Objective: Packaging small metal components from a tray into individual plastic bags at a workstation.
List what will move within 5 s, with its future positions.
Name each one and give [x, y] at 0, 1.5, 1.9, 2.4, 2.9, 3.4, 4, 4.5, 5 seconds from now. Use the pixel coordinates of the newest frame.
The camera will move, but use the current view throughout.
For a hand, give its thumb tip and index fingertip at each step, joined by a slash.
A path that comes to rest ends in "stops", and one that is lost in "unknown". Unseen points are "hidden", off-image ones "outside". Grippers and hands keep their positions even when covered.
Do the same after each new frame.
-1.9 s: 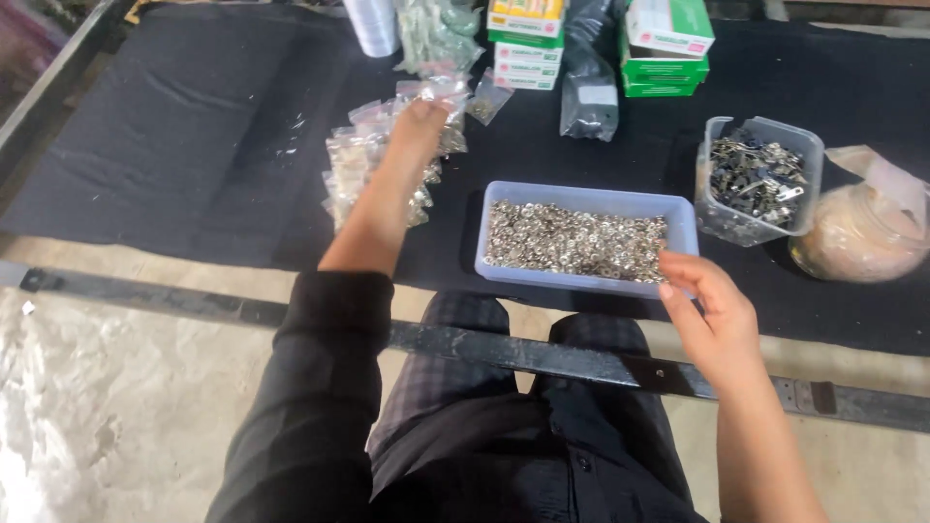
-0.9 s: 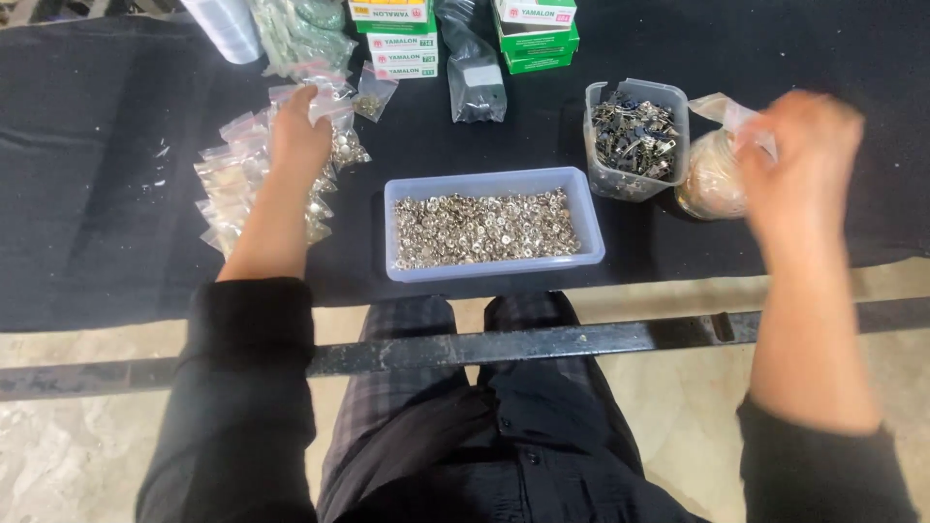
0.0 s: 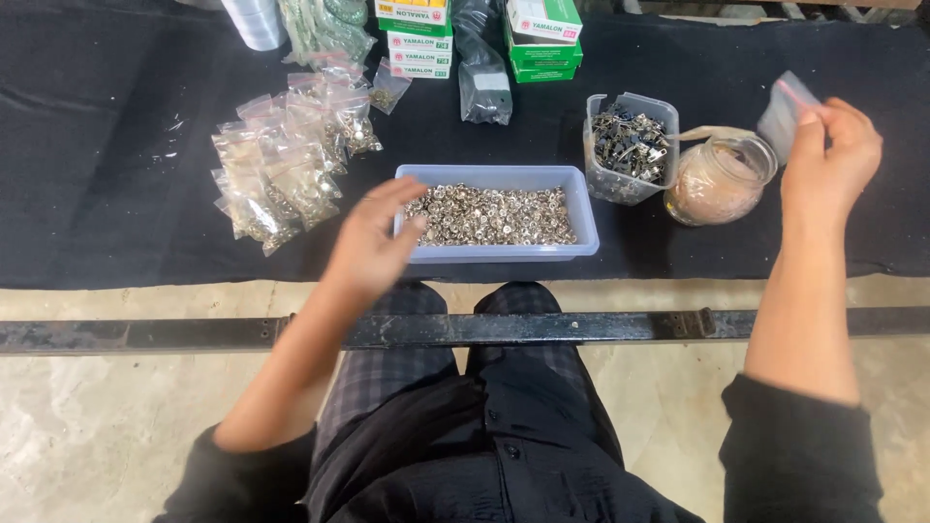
clear zip bag with red seal: [788, 116] [483, 325] [500, 353] [452, 389] [356, 172] [426, 149] [447, 170] [468, 189] [466, 190]
pinch of small silver metal parts: hidden hidden hidden hidden hidden hidden [519, 202] [512, 183] [490, 181]
left hand: [420, 219]/[425, 186] [495, 326]/[480, 320] [509, 354]/[508, 340] [484, 402]/[505, 382] [383, 180]/[390, 157] [448, 156]/[431, 125] [471, 186]/[455, 147] [482, 212]/[477, 171] [482, 212]/[472, 172]
right hand: [812, 117]/[805, 115] [501, 341]/[486, 323] [497, 394]/[472, 366] [485, 430]/[509, 414] [453, 194]/[437, 191] [467, 232]/[472, 235] [514, 219]/[500, 206] [515, 184]/[514, 169] [492, 183]/[484, 166]

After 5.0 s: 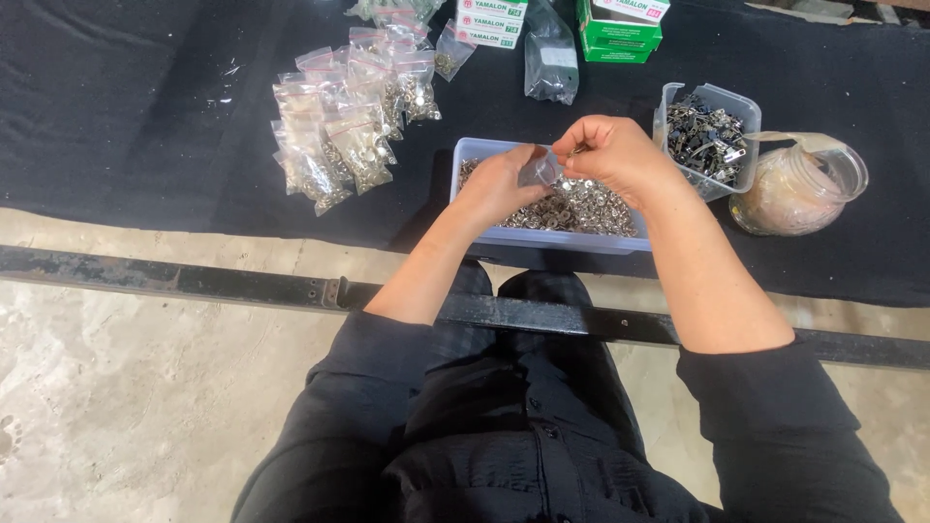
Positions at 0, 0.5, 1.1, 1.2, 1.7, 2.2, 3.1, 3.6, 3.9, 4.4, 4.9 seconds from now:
clear zip bag with red seal: [539, 170] [537, 169] [521, 147] [522, 146] [539, 161] [537, 163] [534, 162] [525, 149] [520, 143] [532, 156] [534, 158]
pinch of small silver metal parts: hidden hidden [546, 209] [550, 202] [576, 161] [561, 146] hidden hidden hidden hidden hidden
left hand: [548, 195]/[541, 151] [548, 192]/[544, 151] [540, 164]/[521, 124] [540, 165]/[521, 126] [546, 185]/[538, 144] [544, 186]/[539, 147] [547, 184]/[538, 145] [538, 166]/[526, 130] [538, 160]/[522, 125] [542, 176]/[534, 138] [543, 180]/[538, 146]
right hand: [564, 165]/[558, 147] [563, 155]/[542, 136] [545, 227]/[532, 205] [547, 220]/[533, 205] [576, 165]/[571, 147] [560, 150]/[557, 129] [560, 145]/[544, 133] [570, 182]/[557, 177] [539, 227]/[526, 204] [574, 179]/[570, 164] [557, 144]/[550, 131]

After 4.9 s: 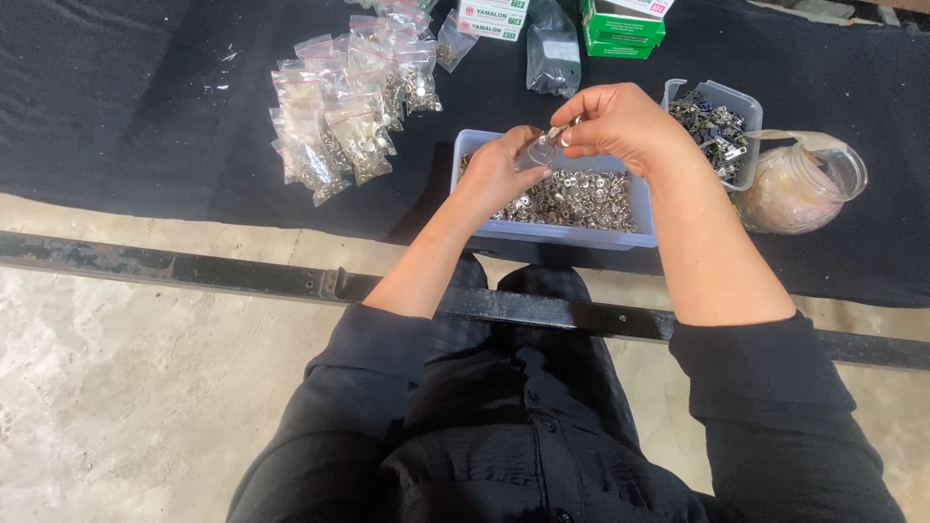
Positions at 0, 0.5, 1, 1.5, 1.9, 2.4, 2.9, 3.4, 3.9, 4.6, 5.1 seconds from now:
clear zip bag with red seal: [538, 153] [536, 153] [536, 153] [515, 131] [527, 144] [536, 150] stops
left hand: [547, 174]/[542, 140] [547, 175]/[541, 137] [549, 171]/[539, 134] [535, 142]/[520, 115] [548, 162]/[537, 124] [549, 172]/[541, 137] stops
right hand: [562, 139]/[555, 125] [559, 138]/[555, 123] [553, 128]/[543, 118] [549, 219]/[533, 188] [576, 200]/[564, 185] [573, 129]/[563, 116] [554, 135]/[549, 121] [563, 131]/[533, 123] [564, 212]/[561, 189] [587, 184]/[576, 166] [564, 132]/[554, 119]

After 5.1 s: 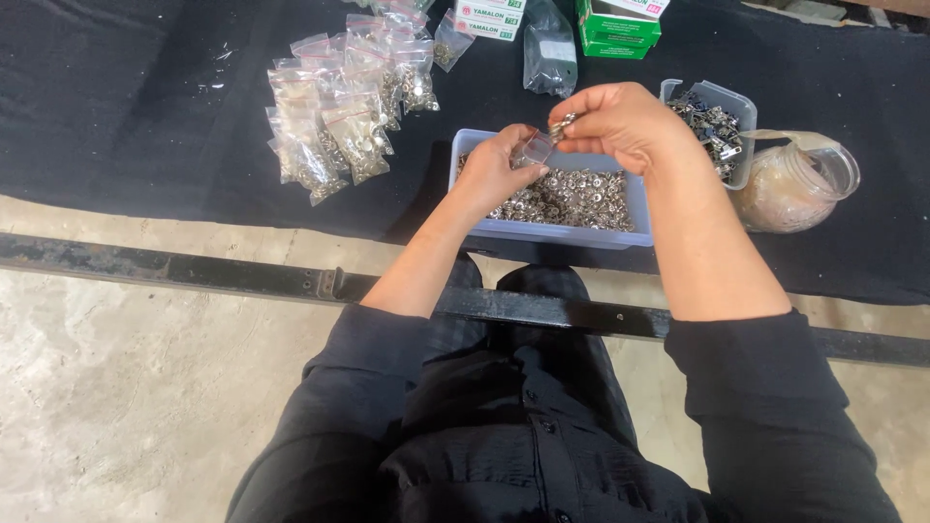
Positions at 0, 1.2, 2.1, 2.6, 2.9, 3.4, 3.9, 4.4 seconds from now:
clear zip bag with red seal: [532, 151] [535, 158] [548, 156] [546, 174] [550, 177] [538, 168] [534, 159] [519, 181]
left hand: [546, 171]/[538, 139] [550, 178]/[546, 135] [543, 179]/[548, 152] [539, 190]/[548, 144] [539, 194]/[549, 155] [527, 181]/[539, 146] [545, 186]/[548, 134] [526, 153]/[541, 142]
right hand: [562, 130]/[552, 117] [579, 170]/[549, 142] [570, 155]/[566, 156] [551, 201]/[551, 183] [560, 201]/[557, 184] [558, 195]/[558, 165] [553, 135]/[549, 132] [545, 164]/[531, 150]

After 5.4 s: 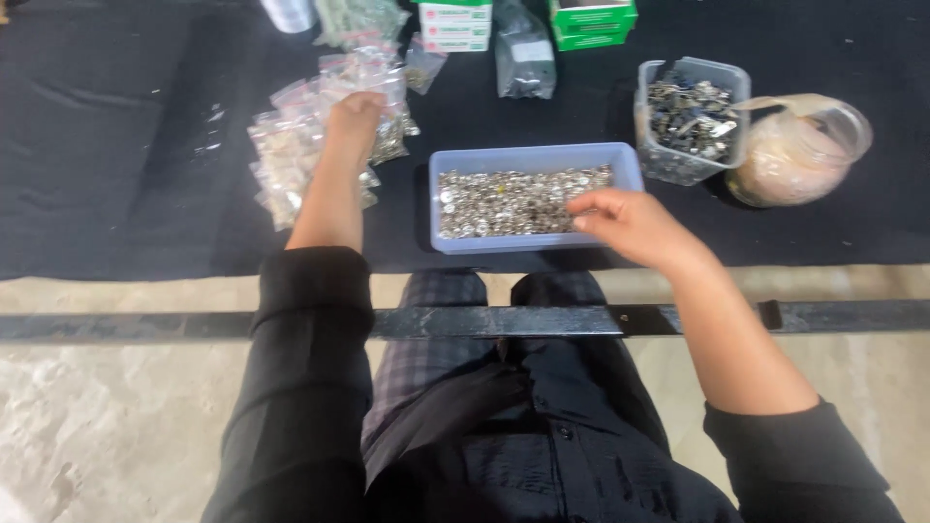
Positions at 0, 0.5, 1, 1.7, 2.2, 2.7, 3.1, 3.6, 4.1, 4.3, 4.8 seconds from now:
brownish translucent zip bag: [770, 103] [770, 103] [734, 68] [568, 268] [532, 225] [468, 127] [487, 145] [493, 154] [504, 167] stops
pinch of small silver metal parts: hidden hidden hidden hidden hidden hidden hidden [538, 211] [560, 181] [562, 179] [539, 151]
left hand: [370, 112]/[387, 100] [371, 100]/[369, 74] [527, 162]/[528, 121] [573, 304]/[582, 216] [553, 249]/[560, 198] [486, 142]/[455, 100] [509, 164]/[482, 117] [513, 172]/[492, 124] [519, 186]/[509, 143] stops
right hand: [580, 221]/[568, 210] [776, 117]/[825, 70] [763, 85]/[767, 80] [561, 248]/[561, 265] [591, 221]/[550, 217] [501, 228]/[480, 191] [524, 228]/[515, 210] [540, 224]/[529, 210] [559, 178]/[550, 165] [565, 165]/[555, 158] [545, 152]/[535, 135]

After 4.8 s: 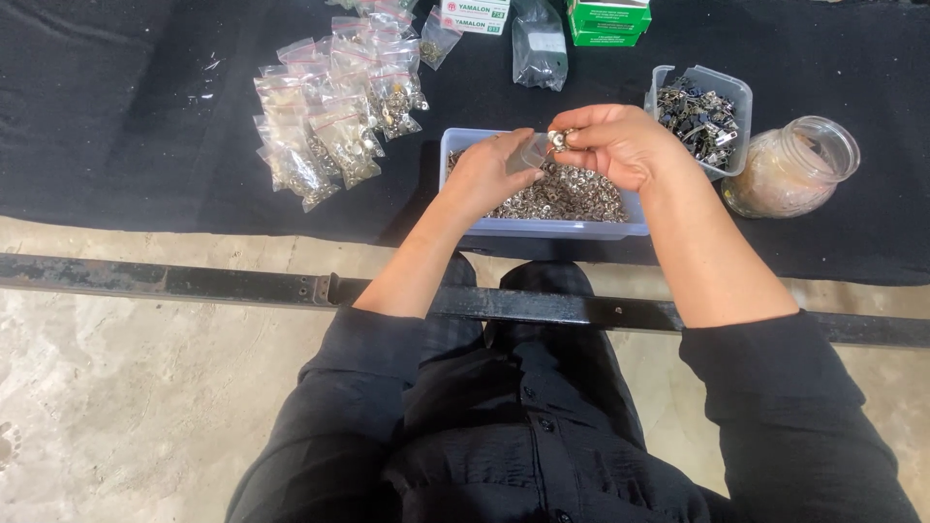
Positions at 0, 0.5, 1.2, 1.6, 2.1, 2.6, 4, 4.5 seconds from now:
brownish translucent zip bag: [527, 153] [527, 150] [525, 152] [525, 151] [525, 150] [515, 136] [520, 147] [520, 146]
pinch of small silver metal parts: [559, 139] [554, 140] [550, 142] [542, 134] hidden hidden hidden hidden
left hand: [537, 176]/[530, 133] [540, 174]/[528, 127] [536, 176]/[530, 133] [537, 173]/[528, 131] [537, 176]/[528, 132] [529, 155]/[514, 115] [536, 170]/[522, 130] [535, 170]/[521, 130]
right hand: [566, 141]/[557, 123] [559, 142]/[548, 129] [550, 143]/[540, 133] [551, 136]/[543, 119] [550, 136]/[540, 119] [547, 219]/[527, 186] [548, 127]/[545, 109] [549, 122]/[543, 103]

